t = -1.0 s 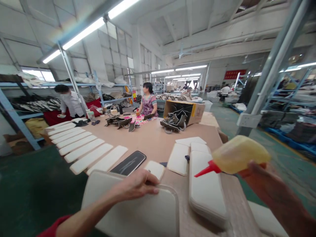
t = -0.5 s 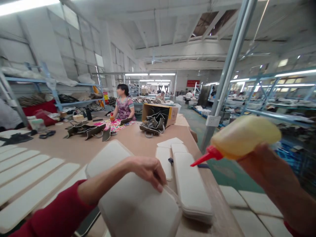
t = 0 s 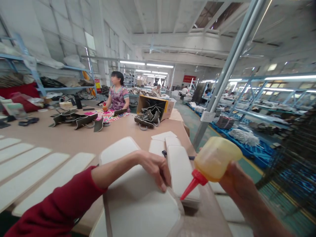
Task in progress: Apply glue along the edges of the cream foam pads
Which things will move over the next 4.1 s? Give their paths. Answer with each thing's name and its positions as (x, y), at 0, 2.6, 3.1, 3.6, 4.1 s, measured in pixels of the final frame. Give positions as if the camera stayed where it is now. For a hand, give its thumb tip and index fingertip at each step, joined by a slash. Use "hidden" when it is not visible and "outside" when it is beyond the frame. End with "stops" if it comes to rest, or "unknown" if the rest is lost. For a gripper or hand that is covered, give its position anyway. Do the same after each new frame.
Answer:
yellow glue bottle with red nozzle: (215, 159) hidden hidden hidden (264, 190)
cream foam pad: (138, 201) (153, 209) (150, 206) (146, 201) (152, 198)
left hand: (165, 198)/(169, 197) (179, 175)/(176, 178) (175, 170)/(171, 174) (166, 161)/(165, 163) (164, 158)/(160, 159)

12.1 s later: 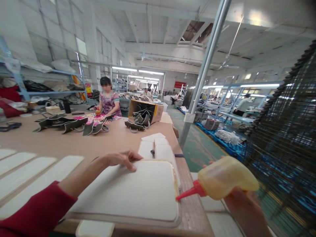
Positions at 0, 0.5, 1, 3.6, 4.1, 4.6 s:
yellow glue bottle with red nozzle: hidden (230, 184) (232, 191) hidden hidden hidden
cream foam pad: (128, 192) (129, 188) (133, 188) (145, 181) (146, 175) (147, 175)
left hand: (137, 173)/(146, 171) (136, 171)/(145, 169) (139, 169)/(146, 166) (147, 157)/(147, 158) (147, 153)/(145, 154) (150, 152)/(147, 154)

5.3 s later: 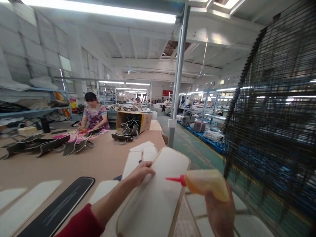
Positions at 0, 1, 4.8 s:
yellow glue bottle with red nozzle: (205, 183) (226, 226) hidden
cream foam pad: (156, 194) (189, 191) hidden
cream foam pad: (154, 187) (154, 187) (152, 171)
left hand: (155, 176)/(159, 169) (188, 176)/(195, 172) (146, 157)/(144, 154)
right hand: (205, 192)/(216, 181) (247, 227)/(270, 223) unknown

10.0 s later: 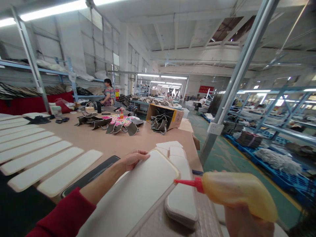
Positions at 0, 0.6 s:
yellow glue bottle with red nozzle: (236, 192) (220, 184)
left hand: (152, 157)/(152, 158) (148, 154)/(145, 156)
right hand: (234, 194)/(242, 182) (217, 186)/(228, 180)

